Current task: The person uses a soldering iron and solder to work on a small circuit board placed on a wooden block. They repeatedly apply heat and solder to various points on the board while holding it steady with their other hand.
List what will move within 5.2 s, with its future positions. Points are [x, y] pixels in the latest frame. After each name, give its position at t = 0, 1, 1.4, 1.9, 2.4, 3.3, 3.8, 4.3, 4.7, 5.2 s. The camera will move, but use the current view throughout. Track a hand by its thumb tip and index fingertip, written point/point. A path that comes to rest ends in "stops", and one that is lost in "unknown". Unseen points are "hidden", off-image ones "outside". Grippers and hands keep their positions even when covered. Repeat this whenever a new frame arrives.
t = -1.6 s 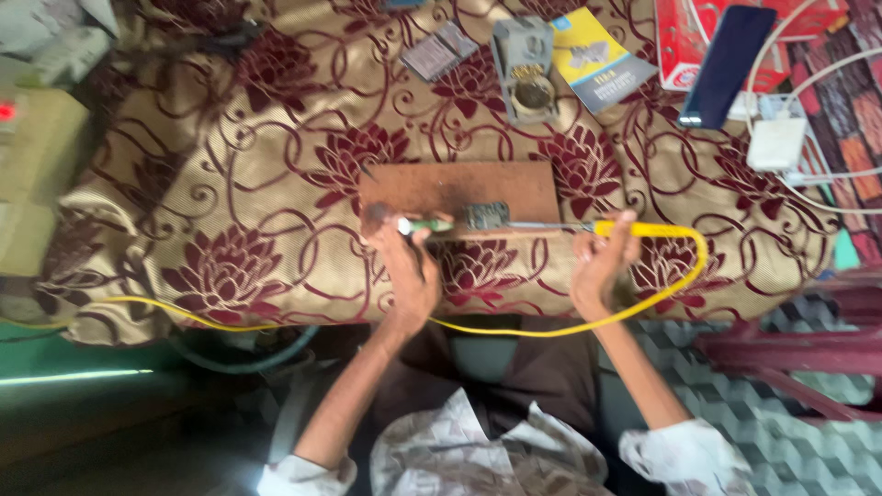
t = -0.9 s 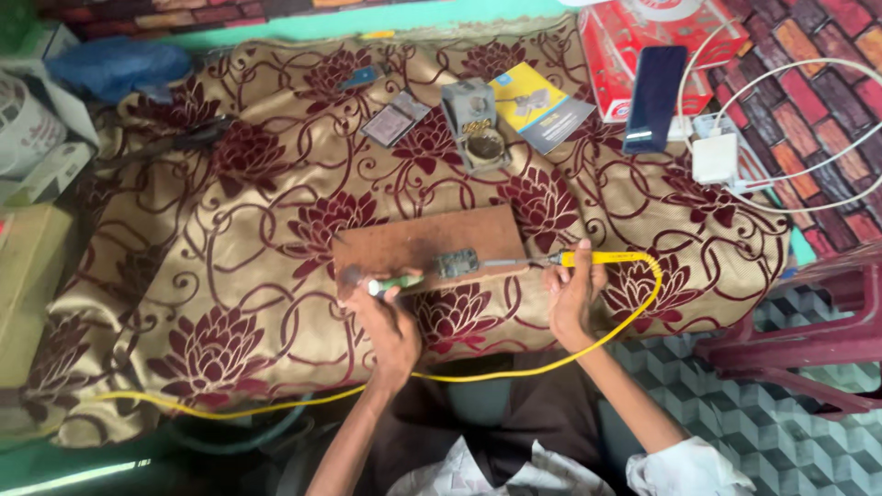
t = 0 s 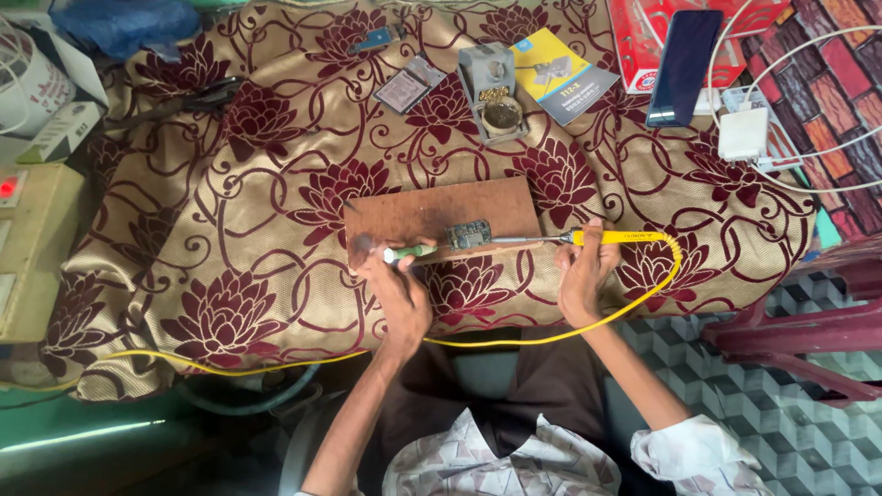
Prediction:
yellow soldering iron: [583, 238] [587, 239] [577, 233] [568, 208] [562, 204] [554, 203] [550, 212] [554, 218] [571, 219] [584, 154]
green screwdriver with white cap: [415, 252] [418, 250] [420, 248] [428, 245] [427, 244] [418, 240] [419, 243] [415, 247] [411, 242] [400, 234]
left hand: [403, 258]/[400, 245] [404, 262]/[404, 245] [408, 262]/[408, 240] [416, 259]/[418, 243] [414, 252]/[415, 237] [410, 247]/[413, 234] [410, 250]/[410, 238] [408, 251]/[407, 238] [409, 257]/[385, 232] [384, 235]/[372, 221]
right hand: [596, 221]/[586, 235] [598, 222]/[589, 236] [581, 214]/[579, 230] [552, 192]/[566, 214] [546, 190]/[564, 220] [542, 183]/[565, 220] [537, 192]/[553, 226] [540, 199]/[550, 229] [562, 207]/[570, 209] [578, 154]/[588, 141]

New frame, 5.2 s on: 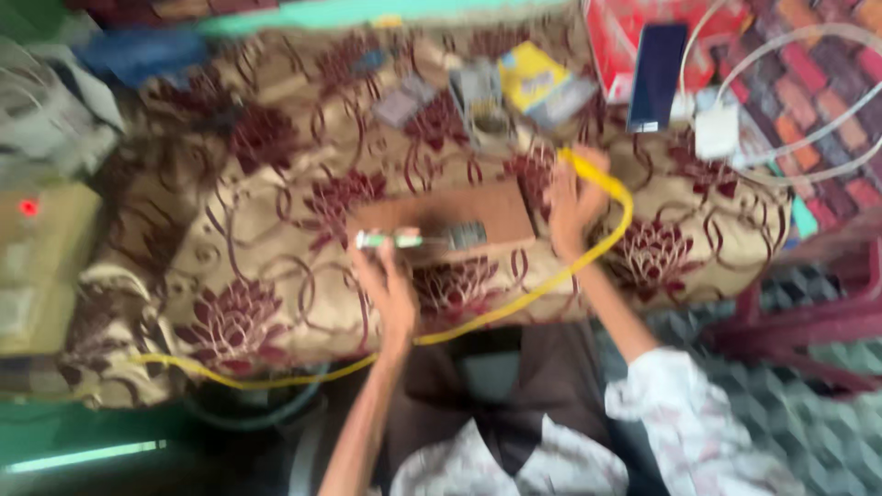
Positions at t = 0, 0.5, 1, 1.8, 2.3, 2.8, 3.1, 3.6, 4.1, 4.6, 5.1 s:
yellow soldering iron: [571, 158] [537, 177] [523, 157] [535, 160] [539, 162] [538, 164] [538, 163] [541, 164] [550, 169] stops
green screwdriver with white cap: [400, 241] [443, 250] [387, 232] [411, 196] [441, 131] [323, 260] [327, 277] [334, 281] [387, 261] [410, 240] [413, 247]
left hand: [384, 243]/[372, 230] [441, 262]/[453, 244] [380, 237]/[370, 231] [402, 201]/[388, 187] [423, 131]/[422, 126] [293, 256]/[305, 258] [297, 278]/[308, 273] [316, 284]/[320, 283] [373, 263]/[368, 254] [399, 244]/[396, 233] [405, 252]/[401, 242]
right hand: [565, 159]/[574, 146] [533, 178]/[535, 161] [518, 160]/[516, 141] [535, 166]/[535, 143] [537, 166]/[538, 139] [538, 173]/[541, 148] [535, 174]/[540, 152] [538, 169]/[540, 149] [544, 172]/[549, 152] [553, 183]/[555, 167] [555, 176]/[556, 158]

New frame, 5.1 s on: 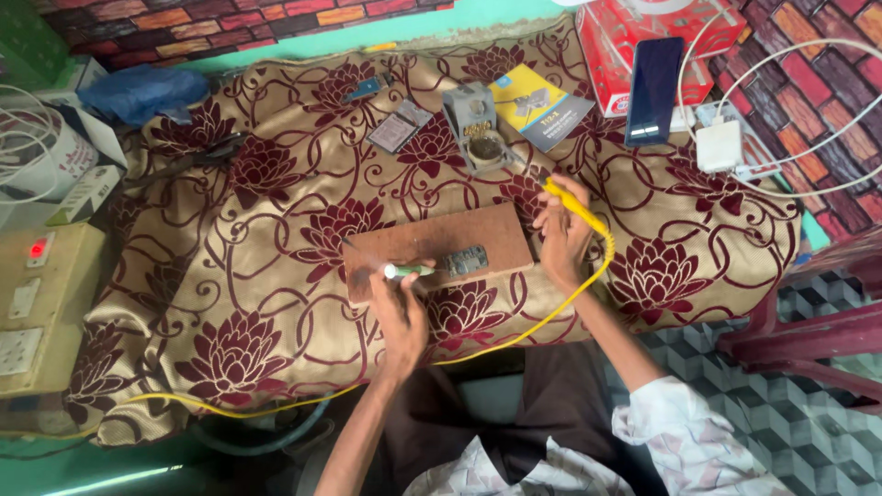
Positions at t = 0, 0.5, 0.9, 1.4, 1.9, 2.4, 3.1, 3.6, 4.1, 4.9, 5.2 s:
yellow soldering iron: [554, 190] [558, 189] [529, 162] [595, 240] [583, 259] [585, 257] [577, 263] [574, 264] [583, 264] [575, 260] [573, 258]
left hand: [406, 275]/[402, 266] [407, 295]/[403, 284] [413, 294]/[410, 282] [410, 287]/[405, 281] [410, 291]/[406, 280] [409, 299]/[391, 285] [412, 298]/[409, 287] [407, 304]/[391, 287] [410, 305]/[390, 286] [409, 298]/[406, 284] [410, 295]/[409, 285]
right hand: [554, 194]/[555, 176] [564, 190]/[564, 174] [526, 164]/[526, 152] [622, 229]/[601, 243] [604, 248]/[586, 255] [610, 251]/[586, 260] [591, 248]/[577, 259] [594, 252]/[574, 263] [599, 250]/[585, 261] [592, 248]/[574, 254] [589, 248]/[574, 254]

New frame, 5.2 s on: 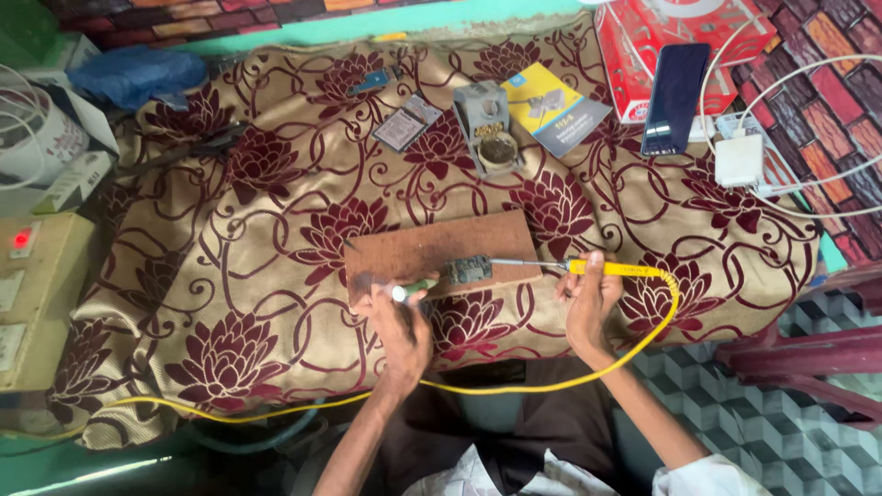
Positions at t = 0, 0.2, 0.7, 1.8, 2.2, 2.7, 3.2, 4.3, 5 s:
yellow soldering iron: [579, 266] [581, 269] [579, 269] [600, 231] [578, 170] [547, 172] [601, 241] [578, 273] [585, 271]
green screwdriver with white cap: [418, 287] [418, 287] [424, 285] [435, 276] [435, 275] [431, 280] [427, 273] [424, 279] [421, 278]
left hand: [410, 298]/[411, 288] [411, 297]/[411, 290] [413, 298]/[413, 284] [427, 287]/[425, 276] [428, 286]/[427, 275] [421, 296]/[415, 280] [420, 287]/[413, 274] [416, 288]/[410, 276] [415, 282]/[411, 273]
right hand: [596, 257]/[580, 262] [599, 257]/[583, 264] [596, 256]/[588, 267] [607, 219]/[608, 222] [578, 167]/[585, 155] [543, 173]/[545, 156] [633, 224]/[607, 231] [595, 264]/[579, 266] [611, 263]/[588, 266]

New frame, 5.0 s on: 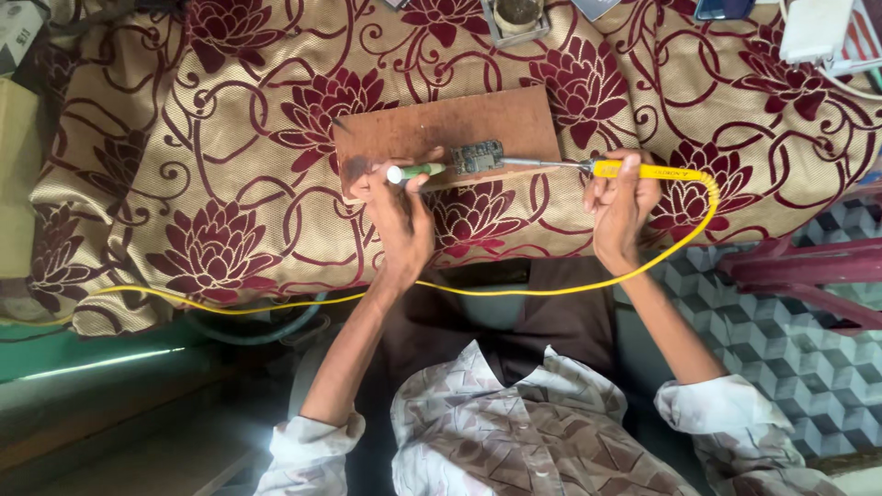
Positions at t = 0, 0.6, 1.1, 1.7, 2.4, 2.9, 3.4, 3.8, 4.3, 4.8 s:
yellow soldering iron: [604, 168] [596, 172] [591, 171] [591, 172] [587, 177] [600, 178] [601, 180] [608, 176] [599, 178] [599, 169]
left hand: [415, 176]/[410, 165] [409, 180]/[398, 161] [398, 183]/[383, 163] [404, 187]/[390, 169] [404, 190]/[397, 177] [411, 189]/[407, 179] [413, 187]/[403, 173] [411, 184]/[402, 172] [416, 181]/[406, 173] [411, 178]/[409, 163]
right hand: [634, 159]/[607, 163] [624, 162]/[600, 166] [616, 163]/[593, 164] [618, 164]/[596, 165] [611, 167]/[589, 169] [627, 168]/[603, 171] [628, 166]/[604, 174] [637, 163]/[616, 172] [624, 161]/[606, 173] [626, 159]/[606, 164]

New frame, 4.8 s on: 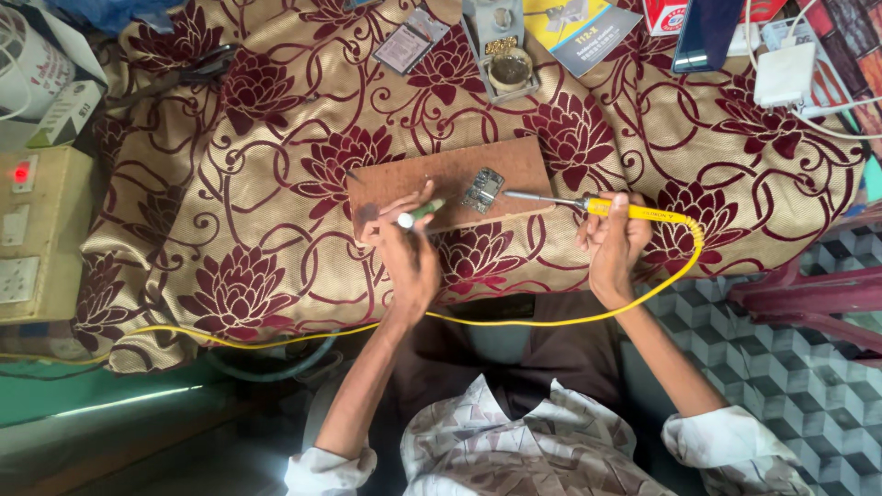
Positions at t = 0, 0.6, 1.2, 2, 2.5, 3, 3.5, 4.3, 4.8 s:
yellow soldering iron: [597, 207] [601, 200] [587, 201] [592, 207] [598, 207] [603, 205] [602, 206] [622, 170] [610, 180]
green screwdriver with white cap: [425, 211] [440, 201] [435, 184] [427, 212] [428, 213] [435, 209] [436, 210] [443, 206] [444, 206]
left hand: [419, 219]/[417, 206] [435, 206]/[434, 203] [428, 204]/[424, 185] [418, 230]/[414, 211] [423, 221]/[416, 208] [430, 218]/[425, 207] [428, 222]/[423, 206] [435, 224]/[431, 202] [436, 224]/[430, 202]
right hand: [622, 197]/[603, 201] [633, 198]/[608, 193] [611, 194]/[594, 195] [621, 196]/[601, 203] [624, 194]/[603, 204] [638, 195]/[609, 196] [631, 196]/[606, 197] [658, 155]/[629, 167] [635, 159]/[625, 171]

